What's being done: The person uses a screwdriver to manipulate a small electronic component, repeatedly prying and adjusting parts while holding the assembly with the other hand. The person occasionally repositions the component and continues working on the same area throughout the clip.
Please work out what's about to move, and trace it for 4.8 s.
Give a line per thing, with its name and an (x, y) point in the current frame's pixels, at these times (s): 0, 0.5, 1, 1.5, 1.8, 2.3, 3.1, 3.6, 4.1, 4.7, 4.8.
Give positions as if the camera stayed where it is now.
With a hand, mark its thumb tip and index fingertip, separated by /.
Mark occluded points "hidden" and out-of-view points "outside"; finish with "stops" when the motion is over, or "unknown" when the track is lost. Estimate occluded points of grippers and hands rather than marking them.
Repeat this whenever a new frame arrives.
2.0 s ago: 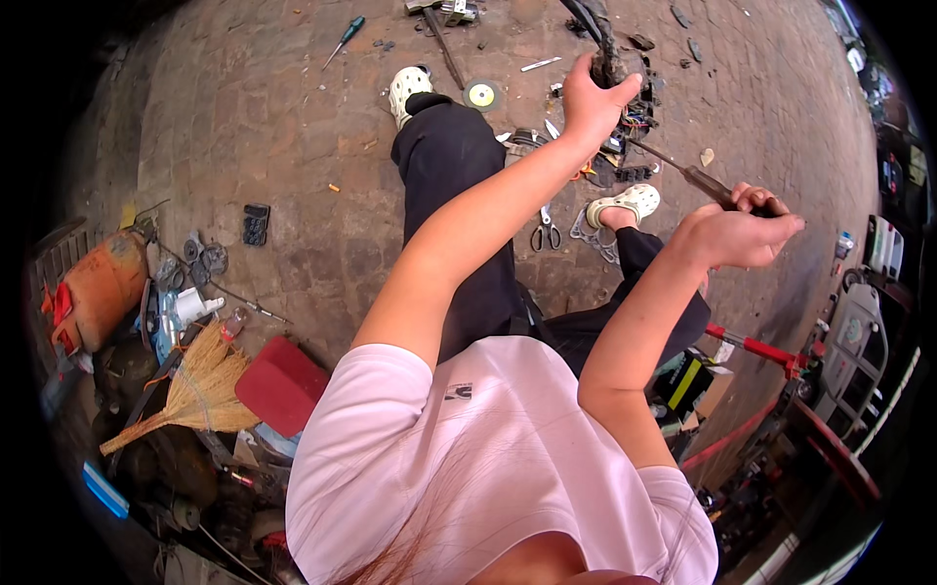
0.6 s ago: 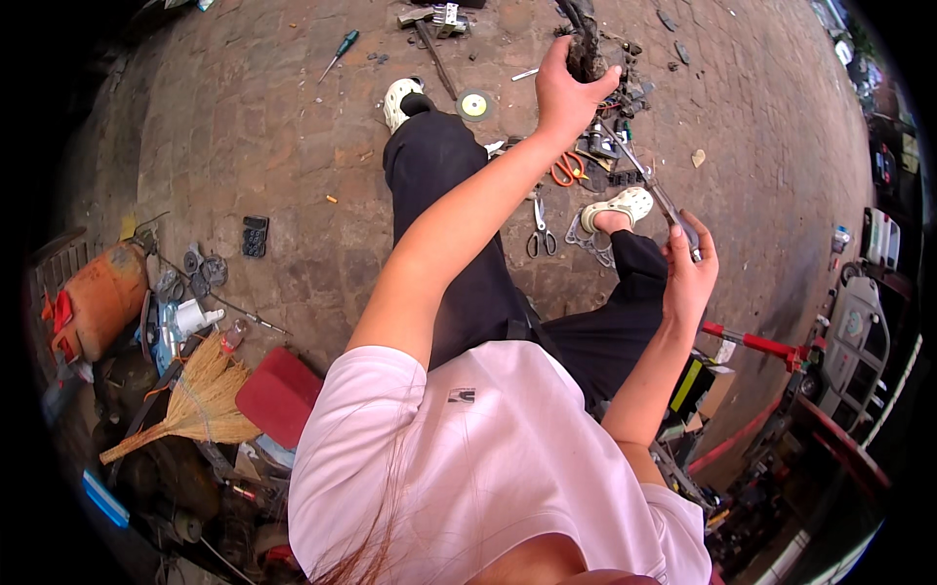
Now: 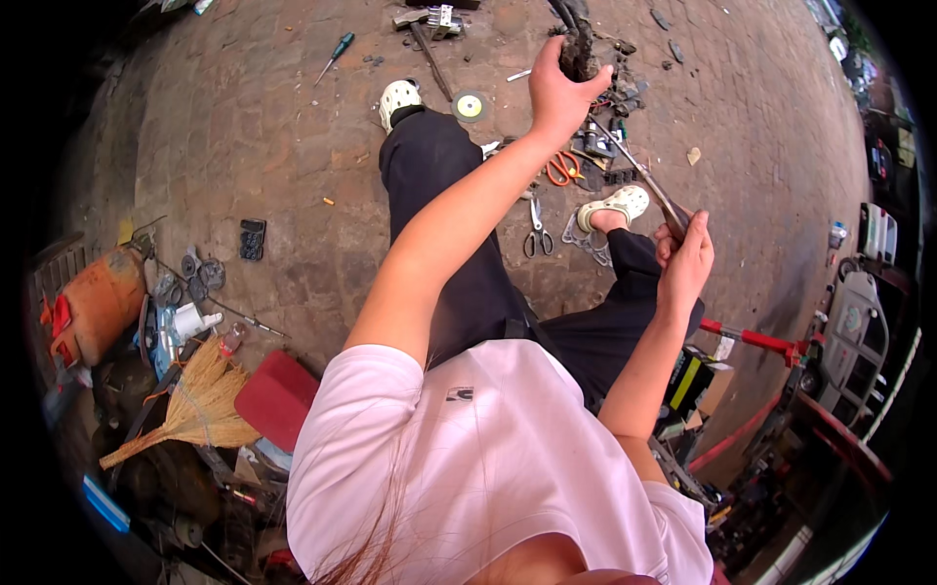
long screwdriver with dark brown handle: (649, 181) (641, 179) (633, 175) (651, 179) (659, 175) (659, 178) (644, 187) (638, 176) (629, 184) (613, 185) (614, 183)
right hand: (688, 211)/(674, 206) (659, 219)/(670, 213) (684, 205)/(670, 201) (668, 206)/(674, 190) (680, 203)/(681, 184) (729, 217)/(685, 197) (662, 219)/(676, 204) (677, 221)/(669, 209) (639, 229)/(648, 213) (633, 237)/(618, 224) (633, 237)/(617, 227)

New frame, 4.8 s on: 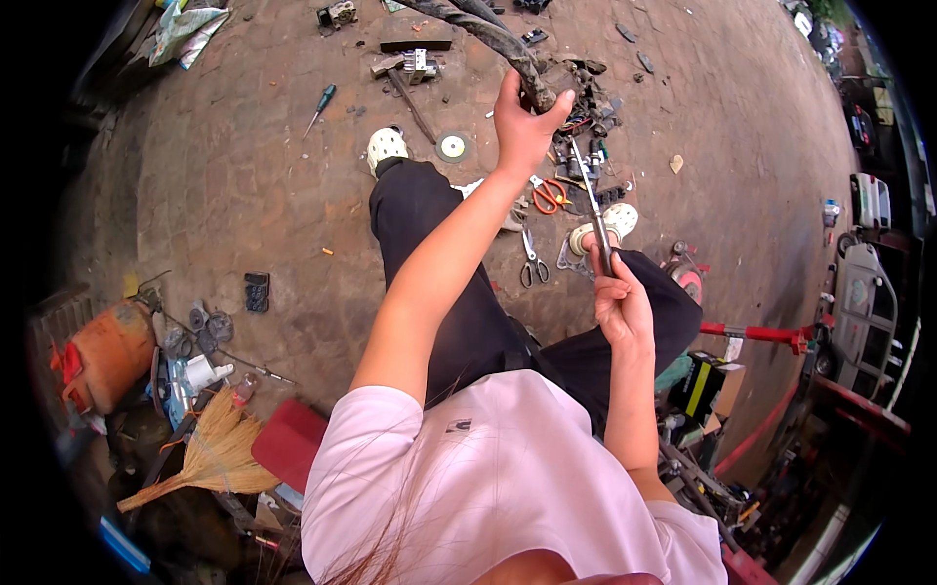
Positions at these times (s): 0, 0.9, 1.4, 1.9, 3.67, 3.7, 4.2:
long screwdriver with dark brown handle: (594, 206) (600, 206) (601, 207) (602, 205) (605, 199) (607, 201) (620, 201)
right hand: (619, 255)/(603, 249) (619, 257)/(614, 245) (619, 259)/(616, 243) (620, 258)/(617, 241) (622, 242)/(630, 223) (624, 240)/(633, 221) (639, 236)/(651, 223)

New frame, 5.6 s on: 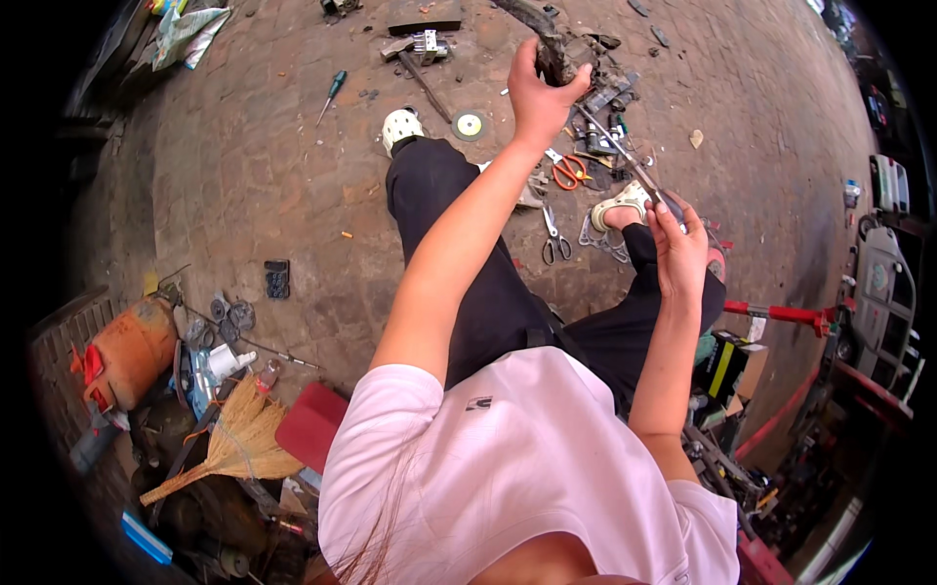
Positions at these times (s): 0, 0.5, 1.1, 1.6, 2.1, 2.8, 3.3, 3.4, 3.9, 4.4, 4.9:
dirty black electrical assembly with wrapped wiring harness: (559, 61) (557, 59) (555, 59) (563, 61) (571, 67) (596, 89) (603, 95) (602, 96) (544, 79) (528, 118) (540, 120)
long screwdriver with dark brown handle: (635, 167) (629, 164) (626, 166) (634, 167) (627, 180) (632, 146) (634, 153) (634, 155) (612, 209) (581, 226) (614, 192)
left hand: (588, 73)/(553, 49) (585, 67)/(549, 43) (586, 65)/(550, 44) (591, 73)/(559, 50) (594, 75)/(565, 57) (616, 105)/(594, 80) (620, 110)/(599, 81) (620, 111)/(600, 82) (566, 83)/(548, 75) (539, 110)/(522, 119) (553, 115)/(541, 121)
right hand: (665, 202)/(663, 191) (671, 198)/(660, 196) (645, 206)/(648, 195) (656, 191)/(664, 190) (632, 216)/(651, 208) (601, 138)/(590, 146) (604, 143)/(600, 150) (601, 146)/(599, 152) (591, 211)/(592, 216) (565, 222)/(566, 226) (609, 205)/(606, 205)

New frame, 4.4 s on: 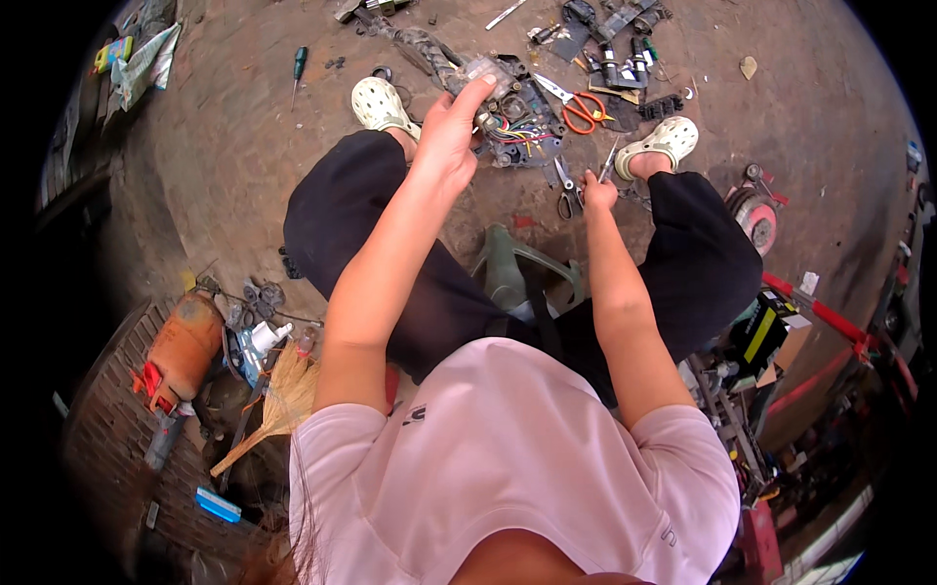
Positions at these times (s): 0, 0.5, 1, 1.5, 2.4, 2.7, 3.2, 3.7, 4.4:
dirty black electrical assembly with wrapped wiring harness: (483, 88) (496, 91) (524, 86) (552, 85) (562, 96) (546, 88) (533, 79) (502, 76) (530, 79)
long screwdriver with dark brown handle: (603, 174) (628, 153) (624, 229) (629, 237) (622, 224) (618, 225) (599, 222) (578, 202) (599, 195)
left hand: (490, 79)/(481, 85) (508, 86)/(503, 87) (539, 94)/(524, 71) (567, 105)/(542, 68) (585, 130)/(542, 68) (576, 120)/(533, 64) (562, 108)/(518, 57) (540, 95)/(502, 54) (552, 88)/(518, 47)
right hand: (585, 169)/(586, 174) (621, 172)/(619, 169) (646, 277)/(656, 248) (648, 281)/(659, 256) (649, 271)/(649, 248) (640, 272)/(638, 245) (624, 275)/(628, 241) (602, 245)/(607, 223) (615, 230)/(618, 208)

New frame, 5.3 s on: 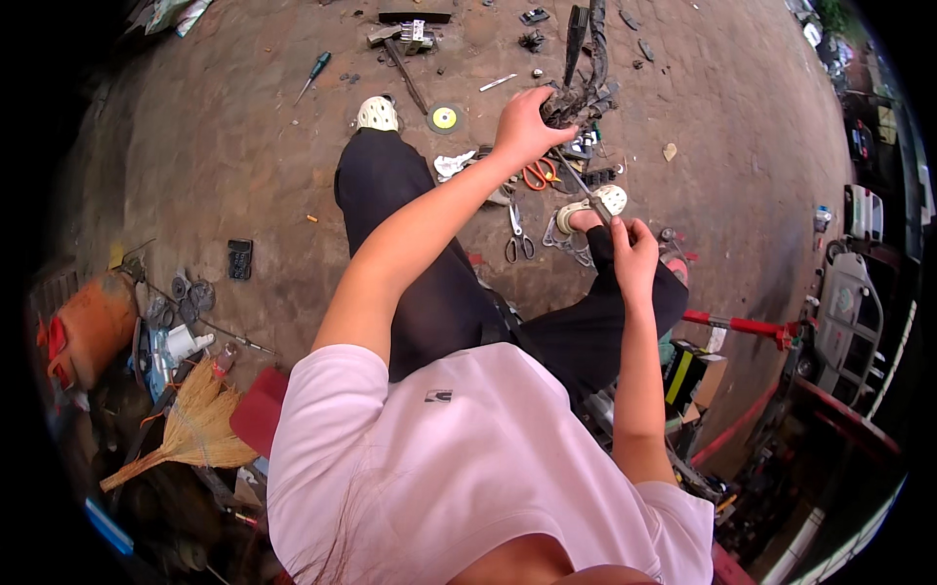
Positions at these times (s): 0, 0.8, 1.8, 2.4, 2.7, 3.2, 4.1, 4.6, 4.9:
dirty black electrical assembly with wrapped wiring harness: (565, 108) (554, 95) (545, 88) (546, 89) (540, 85) (539, 87) (523, 96) (528, 98) (533, 108)
long screwdriver with dark brown handle: (591, 197) (604, 190) (610, 182) (612, 181) (609, 182) (614, 180) (598, 177) (611, 183) (629, 193)
left hand: (572, 127)/(547, 89) (573, 117)/(541, 81) (566, 105)/(530, 74) (565, 106)/(529, 74) (565, 101)/(531, 75) (560, 102)/(524, 74) (533, 89)/(505, 67) (538, 92)/(511, 70) (543, 106)/(518, 80)
right hand: (615, 219)/(615, 222) (640, 220)/(630, 213) (655, 206)/(642, 206) (656, 206)/(654, 206) (667, 203)/(647, 200) (656, 199)/(662, 193) (618, 191)/(626, 197) (638, 186)/(637, 186) (686, 208)/(666, 203)

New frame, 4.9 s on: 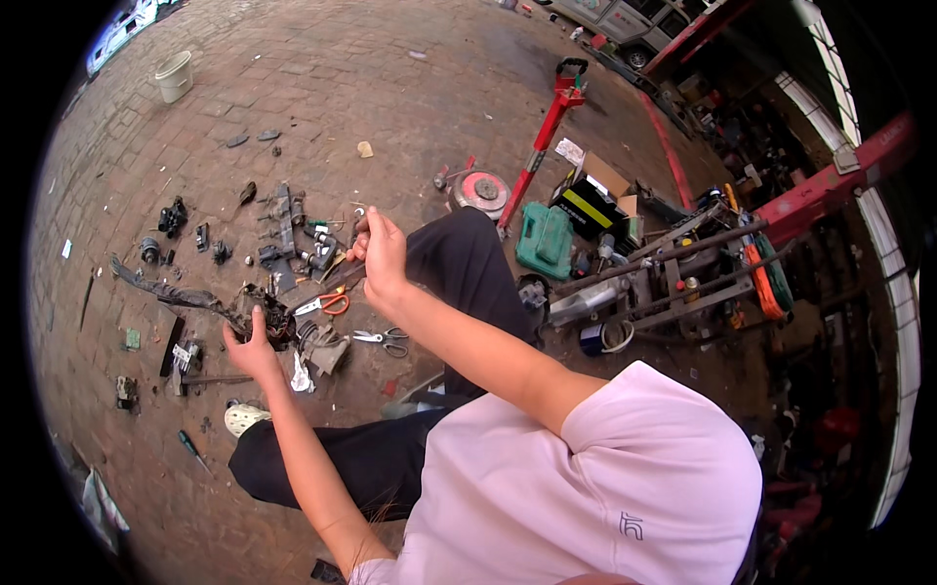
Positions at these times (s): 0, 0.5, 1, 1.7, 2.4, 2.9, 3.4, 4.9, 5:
dirty black electrical assembly with wrapped wiring harness: (255, 313) (244, 319) (253, 311) (249, 312) (254, 293) (253, 299) (269, 297) (258, 321) (257, 322)
long screwdriver with dark brown handle: (334, 268) (325, 304) (329, 300) (317, 302) (354, 300) (349, 302) (360, 299) (380, 294) (379, 293)
left hand: (252, 307)/(230, 314) (243, 311)/(221, 320) (251, 306)/(226, 314) (252, 302)/(229, 307) (273, 290)/(238, 298) (271, 292)/(238, 303) (286, 292)/(256, 299) (255, 317)/(254, 322) (255, 316)/(254, 322)
right hand: (365, 208)/(355, 229) (347, 278)/(347, 301) (348, 293)/(350, 285) (342, 286)/(344, 280) (385, 311)/(377, 298) (383, 303)/(370, 288) (390, 296)/(386, 285) (375, 314)/(382, 314) (374, 316)/(381, 316)

